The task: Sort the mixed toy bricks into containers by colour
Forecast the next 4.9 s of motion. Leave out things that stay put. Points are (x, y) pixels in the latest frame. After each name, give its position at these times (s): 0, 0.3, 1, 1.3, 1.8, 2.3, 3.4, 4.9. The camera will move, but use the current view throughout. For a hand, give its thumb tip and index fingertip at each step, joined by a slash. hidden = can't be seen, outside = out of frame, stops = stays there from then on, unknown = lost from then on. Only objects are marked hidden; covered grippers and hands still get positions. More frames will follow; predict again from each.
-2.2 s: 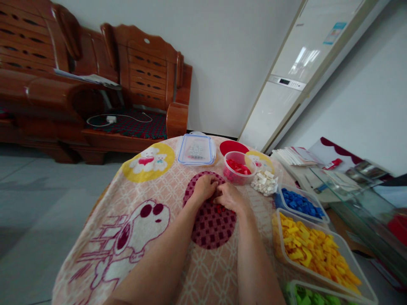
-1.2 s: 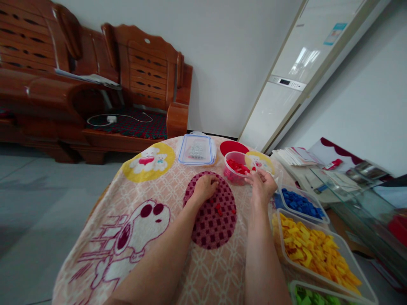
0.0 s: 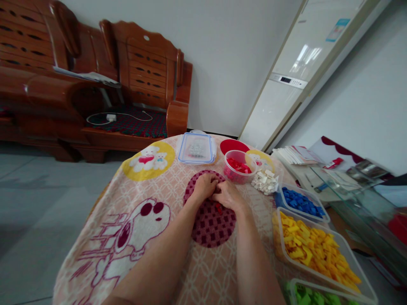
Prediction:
small red toy brick: (219, 206) (218, 207) (232, 190) (238, 183) (248, 171) hidden hidden hidden
left hand: (216, 182)/(219, 182) (216, 181)/(219, 182) (216, 182)/(220, 182) (216, 181)/(220, 182) (216, 181)/(220, 182) (216, 181)/(220, 181) (209, 185)/(211, 192) (213, 181)/(212, 189)
right hand: (212, 198)/(214, 198) (213, 206)/(216, 203) (219, 195)/(221, 196) (231, 179)/(232, 181) (248, 171)/(248, 171) (226, 210)/(229, 207) (213, 206)/(218, 206) (223, 181)/(221, 184)

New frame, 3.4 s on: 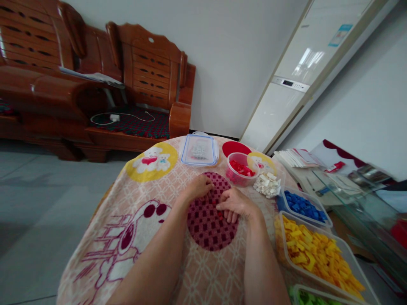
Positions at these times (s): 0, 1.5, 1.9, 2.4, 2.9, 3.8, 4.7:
small red toy brick: (221, 213) hidden hidden (240, 170) hidden hidden hidden
right hand: (216, 209)/(220, 209) (226, 184)/(223, 186) (221, 195)/(218, 194) (239, 173)/(240, 170) (230, 178)/(228, 179) (216, 198)/(217, 199) (210, 223)/(219, 217)

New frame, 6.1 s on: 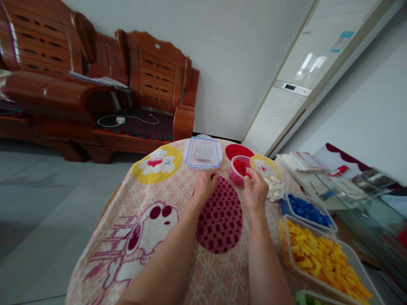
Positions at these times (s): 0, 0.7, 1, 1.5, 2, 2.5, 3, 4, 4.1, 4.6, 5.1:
clear tub of green bricks: (319, 301) (319, 301) (319, 301) outside outside outside hidden hidden hidden hidden hidden
blue-rimmed lid with calligraphy: (203, 152) (203, 152) (203, 152) (203, 152) (193, 166) (195, 175) (279, 300) outside outside outside outside
left hand: (217, 177)/(219, 182) (216, 185)/(218, 184) (212, 188)/(218, 181) (194, 180)/(200, 175) (187, 192)/(194, 193) (167, 191)/(166, 176) outside/(217, 266) outside outside outside outside/(209, 299)
right hand: (247, 177)/(245, 169) (297, 258)/(289, 240) outside/(385, 297) outside unknown

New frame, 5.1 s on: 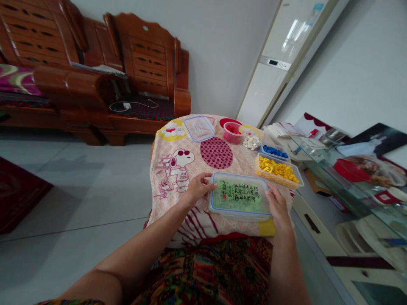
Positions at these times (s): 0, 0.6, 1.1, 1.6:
left hand: (218, 185)/(214, 177) (217, 185)/(215, 177) (230, 184)/(238, 175) (240, 186)/(242, 177)
right hand: (267, 192)/(266, 185) (265, 191)/(265, 184) (265, 191)/(264, 182) (237, 220)/(243, 195)

